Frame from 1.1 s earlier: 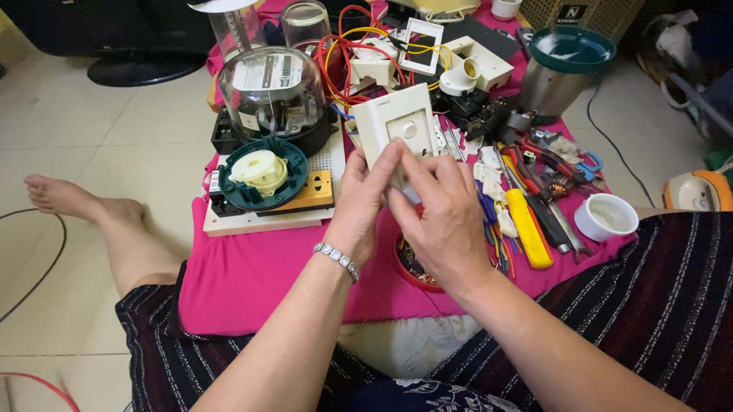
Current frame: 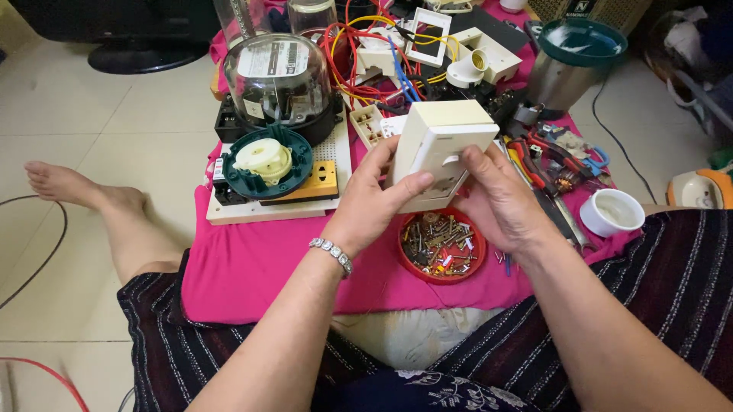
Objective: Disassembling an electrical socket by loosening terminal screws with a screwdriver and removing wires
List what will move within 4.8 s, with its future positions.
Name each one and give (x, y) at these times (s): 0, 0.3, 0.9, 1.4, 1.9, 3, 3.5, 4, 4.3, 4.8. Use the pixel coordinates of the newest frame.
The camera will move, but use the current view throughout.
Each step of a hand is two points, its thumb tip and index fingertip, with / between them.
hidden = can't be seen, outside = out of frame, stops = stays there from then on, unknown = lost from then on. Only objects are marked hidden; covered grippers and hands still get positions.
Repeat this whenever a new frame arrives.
white socket box with faceplate and blue wires: (442, 152) (440, 153) (436, 157) (437, 153) (440, 111) (428, 166) stops
left hand: (434, 178)/(413, 140) (428, 181)/(405, 125) (428, 159)/(409, 111) (429, 156)/(409, 108) (406, 130)/(386, 89) (408, 189)/(393, 140) (417, 191)/(399, 141) (416, 190)/(400, 144) (415, 187)/(399, 140) (410, 185)/(396, 137)
right hand: (469, 147)/(457, 123) (451, 158)/(456, 123) (446, 159)/(453, 117) (448, 155)/(457, 114) (471, 156)/(473, 117) (435, 191)/(447, 136) (432, 194)/(441, 134) (431, 194)/(441, 138) (430, 199)/(439, 138) (432, 201)/(437, 148)

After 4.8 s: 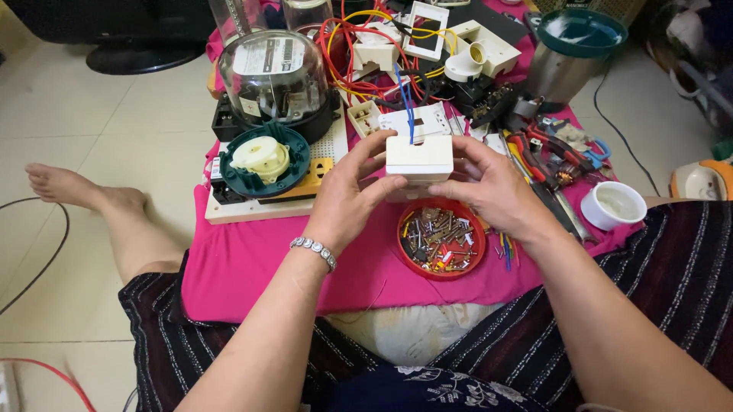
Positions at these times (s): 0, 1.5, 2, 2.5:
white socket box with faceplate and blue wires: (419, 162) (431, 153) (425, 143) (419, 144)
right hand: (429, 195)/(434, 142) (433, 201)/(440, 156) (433, 199)/(437, 148) (430, 192)/(438, 145)

